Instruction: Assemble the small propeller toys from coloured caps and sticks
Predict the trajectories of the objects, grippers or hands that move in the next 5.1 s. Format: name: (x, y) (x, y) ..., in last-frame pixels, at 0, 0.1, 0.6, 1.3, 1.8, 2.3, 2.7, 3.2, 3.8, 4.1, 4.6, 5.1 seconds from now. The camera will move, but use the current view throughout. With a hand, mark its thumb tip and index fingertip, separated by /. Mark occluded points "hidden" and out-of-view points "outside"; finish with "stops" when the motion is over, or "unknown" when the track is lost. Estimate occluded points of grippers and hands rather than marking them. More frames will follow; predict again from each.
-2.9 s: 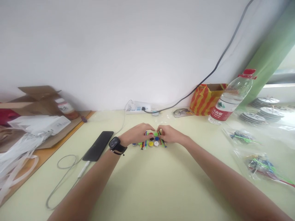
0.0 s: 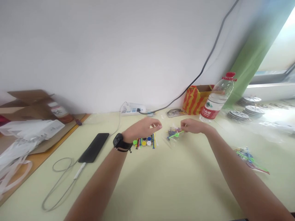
clear plastic parts bag: (173, 135) (173, 134) (175, 128) (177, 122) (163, 105) (163, 108) (159, 101) (159, 108) (162, 118) stops
yellow cap: hidden hidden hidden hidden (171, 137) (171, 137) (171, 137) (171, 137) (171, 137) (171, 137) (172, 137) (169, 129)
yellow stick: hidden hidden hidden hidden (166, 137) (166, 137) (166, 137) (166, 137) (166, 137) (166, 137) (169, 135) (169, 129)
left hand: (162, 127)/(162, 129) (164, 124)/(164, 125) (176, 124)/(175, 126) (175, 111)/(174, 114) (152, 102)/(151, 102) (157, 105)/(156, 109) (163, 105)/(161, 108) (153, 101)/(151, 106) (139, 97)/(139, 98) (154, 107)/(154, 110) (158, 127)/(158, 126) (157, 137)/(154, 131)
right hand: (181, 130)/(185, 131) (181, 129)/(185, 129) (180, 123)/(176, 121) (179, 115)/(178, 111) (176, 105)/(176, 100) (171, 108)/(172, 110) (163, 114)/(165, 113) (170, 112)/(168, 110) (173, 104)/(166, 109) (170, 132)/(171, 131) (179, 142)/(178, 139) (173, 133)/(171, 132)

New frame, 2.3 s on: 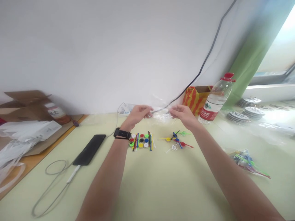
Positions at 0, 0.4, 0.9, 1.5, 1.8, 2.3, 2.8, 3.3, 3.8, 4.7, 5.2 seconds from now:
clear plastic parts bag: (160, 110) (156, 102) (157, 110) (159, 119) (159, 119) (159, 119) (159, 119) hidden hidden hidden hidden
yellow cap: (168, 139) (168, 139) (168, 139) (168, 139) (168, 139) (170, 139) (167, 131) (164, 122) (161, 125) (158, 134) (156, 135)
yellow stick: (163, 139) (163, 139) (163, 139) (163, 139) (163, 139) (166, 138) (167, 131) (165, 119) (165, 122) (167, 138) (167, 138)
black cap: (175, 136) (175, 136) (175, 136) (175, 136) (175, 136) hidden hidden hidden hidden (181, 131) (167, 120)
black stick: (177, 133) (177, 133) (177, 133) (177, 133) hidden hidden hidden hidden hidden (178, 131) (167, 123)
left hand: (154, 107)/(154, 110) (160, 106)/(159, 109) (150, 103)/(149, 107) (136, 98)/(136, 100) (152, 109)/(151, 112) (156, 129)/(155, 128) (155, 139)/(152, 133) (165, 127)/(165, 122) (163, 130)/(161, 126) (159, 140)/(160, 135) (170, 124)/(169, 119)
right hand: (169, 110)/(170, 112) (160, 116)/(163, 114) (168, 113)/(166, 112) (170, 106)/(163, 111) (167, 134)/(169, 133) (177, 144)/(177, 141) (171, 135)/(169, 134) (166, 123)/(167, 123) (165, 126)/(162, 125) (183, 133)/(181, 132) (169, 122)/(169, 121)

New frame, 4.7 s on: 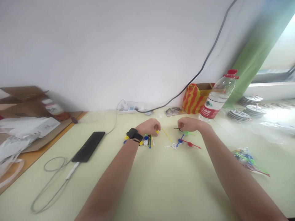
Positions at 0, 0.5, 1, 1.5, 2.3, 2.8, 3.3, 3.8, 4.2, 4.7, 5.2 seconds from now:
black cap: (181, 129) (167, 118) (166, 123) (162, 135) (161, 132) stops
black stick: (177, 128) (167, 121) (173, 127) (170, 130) stops
green cap: (186, 133) (186, 133) (186, 133) (186, 133) (190, 130) (173, 118) (165, 114) (164, 120) (161, 140) (158, 141) (157, 138)
green stick: (185, 133) (185, 133) (185, 133) (185, 133) (187, 131) (173, 118) (165, 117) (167, 118) (164, 137) stops
blue cap: (180, 141) (180, 141) (180, 141) (180, 141) (180, 141) (180, 141) (180, 141) (180, 141) (180, 141) (178, 141) (173, 130)
blue stick: (179, 143) (179, 143) (179, 143) (179, 143) (179, 143) (179, 143) (179, 143) (179, 143) (179, 143) (176, 142) (171, 129)
left hand: (159, 137)/(160, 132) (170, 122)/(169, 117) (167, 132)/(165, 129) (163, 139)/(164, 135) (157, 137)/(161, 131) (171, 127)/(169, 120) (168, 118)/(167, 115) (165, 130)/(164, 129) (160, 144)/(162, 142) (160, 140)/(161, 132) (158, 137)/(161, 132)
right hand: (183, 131)/(181, 129) (169, 120)/(169, 118) (171, 127)/(168, 125) (180, 120)/(183, 122) (192, 136)/(192, 132) (171, 123)/(176, 122) (167, 116)/(166, 114) (169, 123)/(166, 121) (176, 135)/(174, 136) (183, 143)/(181, 140) (176, 132)/(176, 131)

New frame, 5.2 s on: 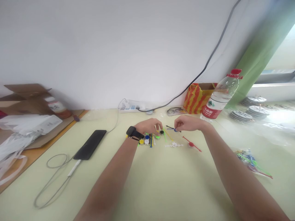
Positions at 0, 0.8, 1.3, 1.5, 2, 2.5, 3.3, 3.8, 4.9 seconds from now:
green stick: (165, 134) (171, 132) stops
blue cap: (176, 130) (176, 126) (175, 123) (175, 123) (170, 135) (170, 123) (168, 116) (168, 138) hidden
blue stick: (172, 128) (173, 126) (174, 122) (175, 123) (171, 135) (170, 123) (168, 115) (175, 132) (173, 130)
white stick: (170, 145) (170, 145) (170, 145) (170, 145) (170, 145) (170, 145) (170, 145) (170, 145) (172, 140)
left hand: (160, 136)/(162, 131) (158, 138)/(165, 130) (163, 135)/(163, 131) (160, 140)/(162, 130) (157, 141)/(161, 130) (163, 125)/(163, 120) (170, 124)/(167, 124) (168, 142)/(170, 139) (163, 138)/(165, 132)
right hand: (177, 132)/(177, 131) (178, 127)/(177, 127) (176, 124)/(177, 125) (176, 126)/(175, 126) (172, 135)/(169, 137) (172, 125)/(169, 124) (170, 119)/(168, 120) (173, 128)/(171, 126) (178, 147)/(178, 142)

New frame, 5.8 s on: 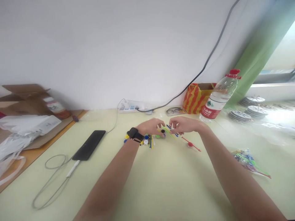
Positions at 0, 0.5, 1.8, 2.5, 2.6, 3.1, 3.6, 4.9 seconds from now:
white cap: (172, 129) (168, 115) (160, 143) (156, 141) stops
white stick: (171, 129) (168, 114) (173, 129) hidden hidden hidden hidden hidden
red cap: (190, 144) (190, 144) (191, 143) (169, 114) (168, 114) (170, 143) hidden (161, 141)
red stick: (192, 145) (192, 145) (192, 144) (169, 118) (169, 115) hidden hidden (172, 132)
left hand: (165, 137)/(165, 128) (168, 120)/(168, 118) (162, 146)/(161, 137) (172, 120)/(172, 116) (171, 122)/(171, 120) (171, 148)/(172, 147) (166, 146)/(166, 140) (164, 140)/(165, 137)
right hand: (171, 134)/(172, 128) (167, 118)/(168, 118) (193, 148)/(192, 146) (172, 120)/(171, 119) (172, 119)/(169, 119) (170, 127)/(170, 125) (169, 133)/(169, 128) (176, 131)/(176, 132)

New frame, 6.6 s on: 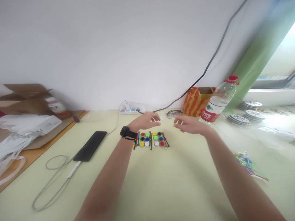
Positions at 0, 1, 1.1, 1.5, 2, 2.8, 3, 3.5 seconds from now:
clear plastic parts bag: (243, 161) (198, 134) (193, 131) (187, 127) (186, 123) (171, 120) (166, 118) (160, 106)
left hand: (162, 125)/(160, 122) (163, 125)/(161, 124) (163, 125)/(161, 124) (167, 128)/(165, 127) (171, 129)/(171, 122) (167, 121)/(165, 117) (159, 120)/(157, 116) (144, 101)/(142, 100)
right hand: (175, 127)/(176, 126) (201, 129)/(203, 129) (199, 124)/(200, 124) (190, 121)/(190, 120) (187, 115)/(187, 117) (177, 113)/(175, 114) (179, 113)/(175, 114) (178, 106)/(177, 106)

